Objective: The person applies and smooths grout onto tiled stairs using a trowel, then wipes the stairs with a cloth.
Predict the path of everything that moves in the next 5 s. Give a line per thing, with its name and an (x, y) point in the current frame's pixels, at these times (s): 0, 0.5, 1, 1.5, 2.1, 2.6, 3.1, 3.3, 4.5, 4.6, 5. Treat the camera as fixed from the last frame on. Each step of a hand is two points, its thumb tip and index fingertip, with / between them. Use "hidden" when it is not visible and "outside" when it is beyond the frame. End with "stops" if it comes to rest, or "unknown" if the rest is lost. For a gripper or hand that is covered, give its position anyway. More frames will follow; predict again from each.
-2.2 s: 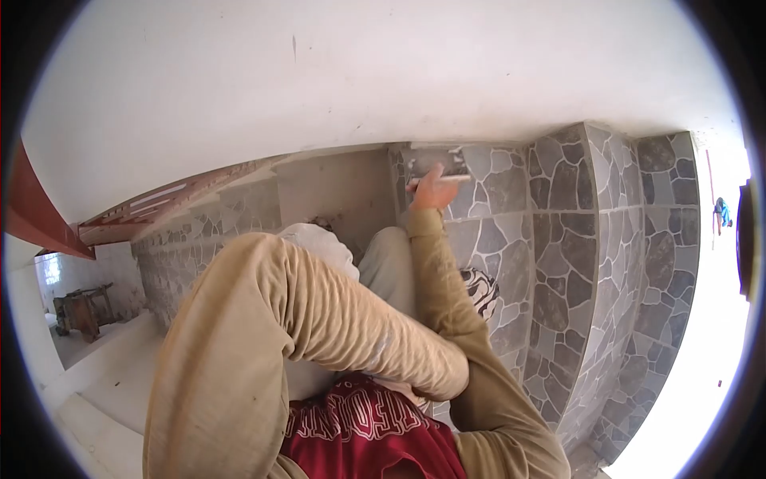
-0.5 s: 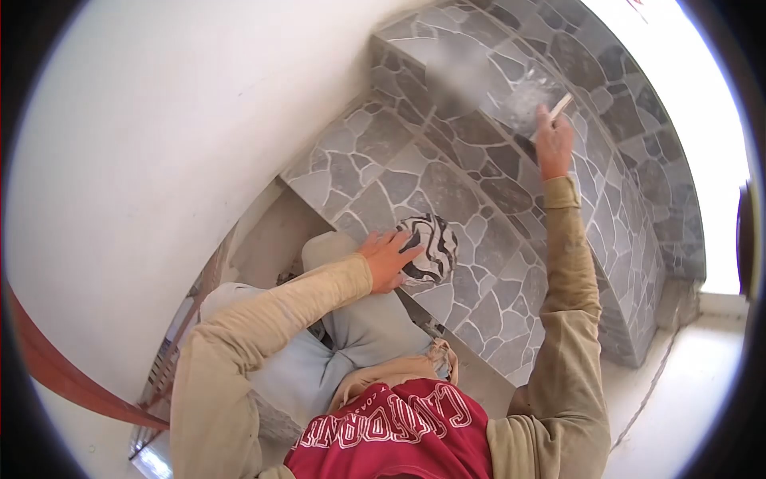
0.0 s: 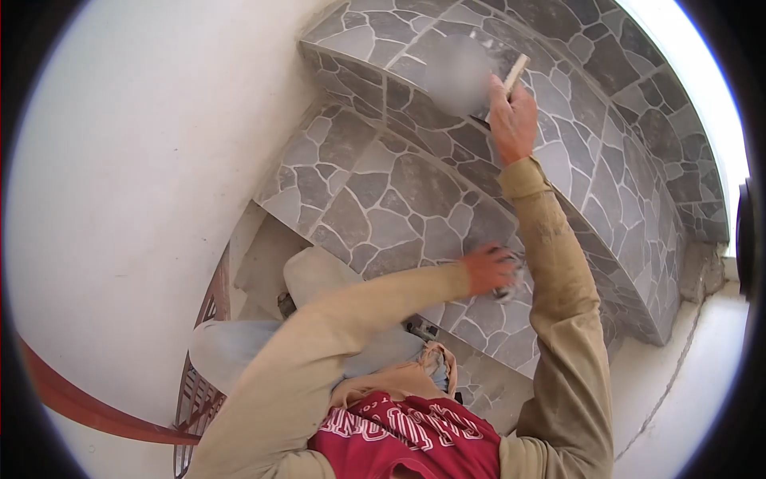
flat metal scraper with pale handle: (481, 74) (481, 77) (477, 77) (471, 79) (476, 83) (472, 83) (474, 80) (473, 82) (385, 145) (379, 146) (376, 146)
zebra-striped cloth: (503, 273) (330, 118) (442, 184) (333, 118) (334, 118) (257, 235) (338, 124) (366, 174) (285, 199) stops
left hand: (493, 281)/(509, 276) (337, 131)/(346, 122) (429, 193)/(449, 195) (328, 130)/(333, 113) (325, 129)/(330, 115) (250, 240)/(254, 225) (350, 128)/(350, 111) (345, 190)/(367, 170) (281, 210)/(292, 191) (288, 215)/(297, 188) (298, 218)/(303, 188)
right hand: (495, 78)/(498, 96) (491, 80)/(495, 100) (489, 79)/(494, 99) (484, 78)/(491, 100) (487, 81)/(494, 97) (485, 79)/(493, 100) (486, 79)/(493, 95) (485, 83)/(491, 98) (386, 162)/(384, 156) (383, 157)/(380, 151) (382, 160)/(380, 151)

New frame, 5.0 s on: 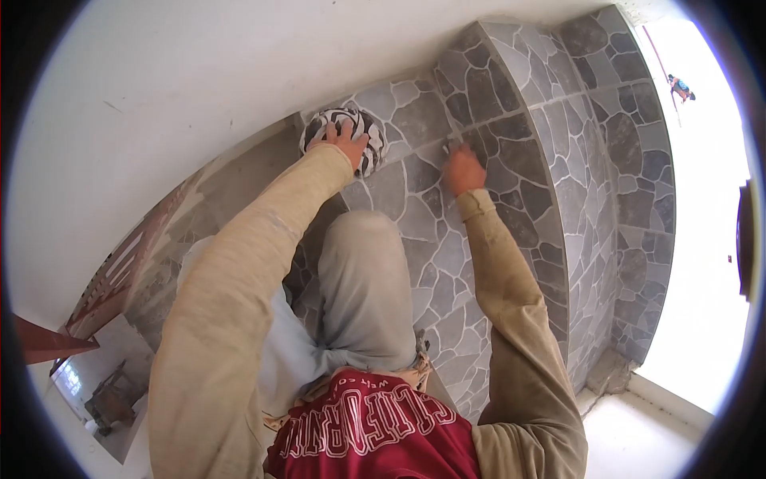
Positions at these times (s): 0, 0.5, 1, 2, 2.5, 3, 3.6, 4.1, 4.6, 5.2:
flat metal scraper with pale handle: (454, 147) (451, 146) (443, 149) (482, 130) (489, 122) (498, 127) (472, 107) (465, 112) stops
zebra-striped cloth: (345, 141) (344, 142) (343, 141) (345, 139) (347, 122) (350, 117) stops
left hand: (346, 163)/(365, 137) (343, 162)/(365, 136) (344, 162)/(366, 134) (354, 165)/(366, 132) (356, 170)/(373, 107) (483, 130)/(496, 115) (462, 110)/(458, 95) (454, 120)/(453, 102) (456, 123)/(451, 107) (453, 124)/(451, 112)
right hand: (452, 162)/(452, 153) (451, 159)/(451, 149) (445, 161)/(447, 156) (482, 133)/(486, 140) (489, 128)/(496, 118) (501, 140)/(507, 130) (485, 107)/(482, 98) (484, 114)/(482, 108) (484, 119)/(483, 112) (492, 114)/(477, 99)

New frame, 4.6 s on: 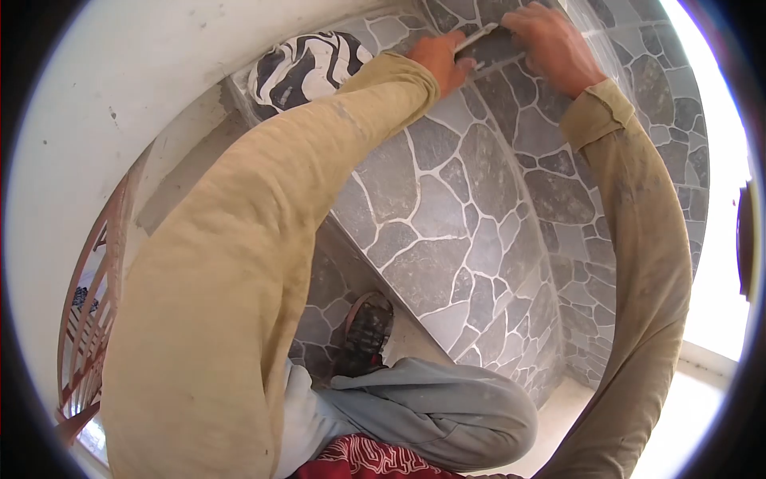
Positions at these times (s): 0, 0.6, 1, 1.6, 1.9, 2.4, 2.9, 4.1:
left hand: (472, 62)/(460, 42) (468, 64)/(460, 50) (466, 63)/(460, 48) (460, 62)/(458, 41) (458, 59)/(452, 39) (456, 56)/(450, 35) (462, 62)/(454, 39) (459, 63)/(453, 45)
right hand: (525, 47)/(522, 37) (532, 42)/(508, 22) (533, 52)/(516, 35) (525, 46)/(509, 28) (519, 41)/(502, 27) (514, 37)/(506, 27) (521, 41)/(509, 28) (513, 41)/(508, 37)

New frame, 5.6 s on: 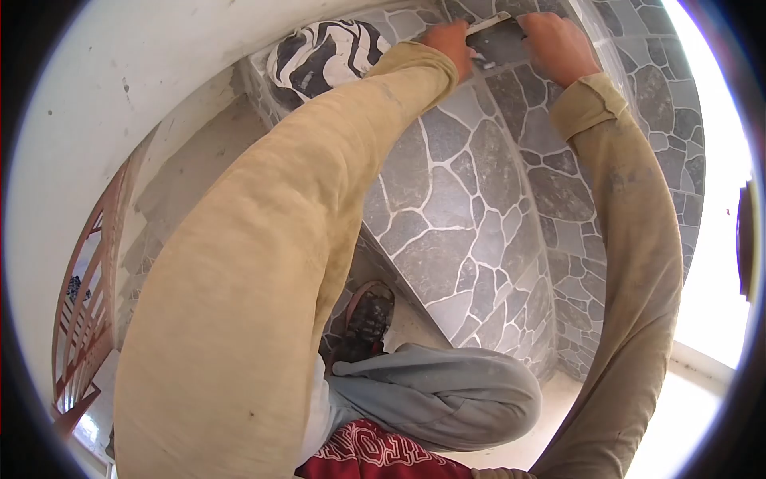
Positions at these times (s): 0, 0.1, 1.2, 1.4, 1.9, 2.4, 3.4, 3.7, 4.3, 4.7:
flat metal scraper with pale handle: (496, 42) (497, 48) (495, 46) (496, 47) (504, 35) (507, 42) (513, 37) (503, 47) stops
left hand: (471, 54)/(462, 37) (473, 56)/(463, 39) (469, 55)/(464, 37) (471, 56)/(465, 40) (481, 55)/(470, 37) (483, 42)/(472, 31) (484, 46)/(472, 35) (481, 48)/(471, 35) (475, 50)/(468, 37) (473, 50)/(467, 36)
right hand: (534, 41)/(530, 30) (535, 46)/(530, 33) (531, 47)/(527, 37) (534, 45)/(526, 36) (547, 30)/(537, 17) (544, 32)/(538, 15) (543, 38)/(543, 25) (543, 44)/(535, 29) (538, 48)/(533, 35) (535, 50)/(526, 35)

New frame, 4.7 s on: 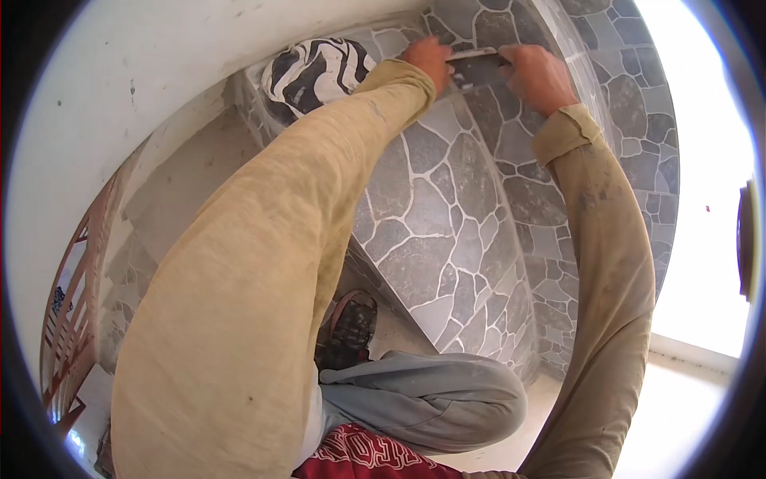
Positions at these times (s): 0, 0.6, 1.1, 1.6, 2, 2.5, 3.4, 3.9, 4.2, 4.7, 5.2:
flat metal scraper with pale handle: (476, 68) (548, 36) (525, 48) (523, 50) (528, 45) (437, 81) (416, 80) (426, 78) (424, 80) (438, 102) (422, 80)
left hand: (452, 68)/(447, 54) (519, 45)/(501, 11) (514, 53)/(497, 31) (508, 53)/(494, 30) (512, 54)/(498, 29) (456, 79)/(466, 45) (428, 71)/(428, 37) (438, 73)/(437, 42) (438, 75)/(435, 44) (450, 98)/(450, 63) (436, 79)/(442, 48)
right hand: (511, 67)/(503, 53) (587, 40)/(588, 32) (565, 43)/(560, 27) (560, 43)/(558, 31) (564, 51)/(564, 38) (551, 88)/(550, 82) (615, 145)/(611, 143) stops

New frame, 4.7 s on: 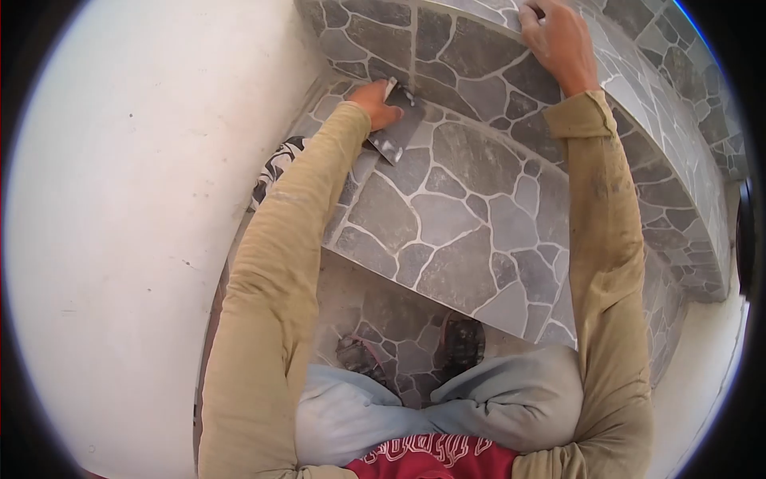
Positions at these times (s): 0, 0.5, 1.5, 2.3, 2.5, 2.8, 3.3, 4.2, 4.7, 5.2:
flat metal scraper with pale handle: (394, 121) (371, 115) (379, 117) (377, 107) (378, 108) (377, 107) (380, 113) (379, 111) (381, 112) (419, 110)
left hand: (396, 112)/(377, 83) (376, 106)/(363, 77) (380, 108)/(362, 81) (379, 98)/(372, 101) (377, 98)/(368, 102) (380, 101)/(369, 101) (377, 101)/(367, 101) (380, 99)/(370, 94) (381, 100)/(372, 89) (414, 125)/(406, 110)
right hand: (532, 12)/(535, 14) (530, 11)/(533, 12) (437, 101)/(442, 82) (372, 141)/(386, 108) (372, 142)/(386, 109) (373, 138)/(386, 106) (375, 145)/(388, 112) (376, 142)/(389, 109) (377, 143)/(390, 111) (390, 162)/(394, 138)

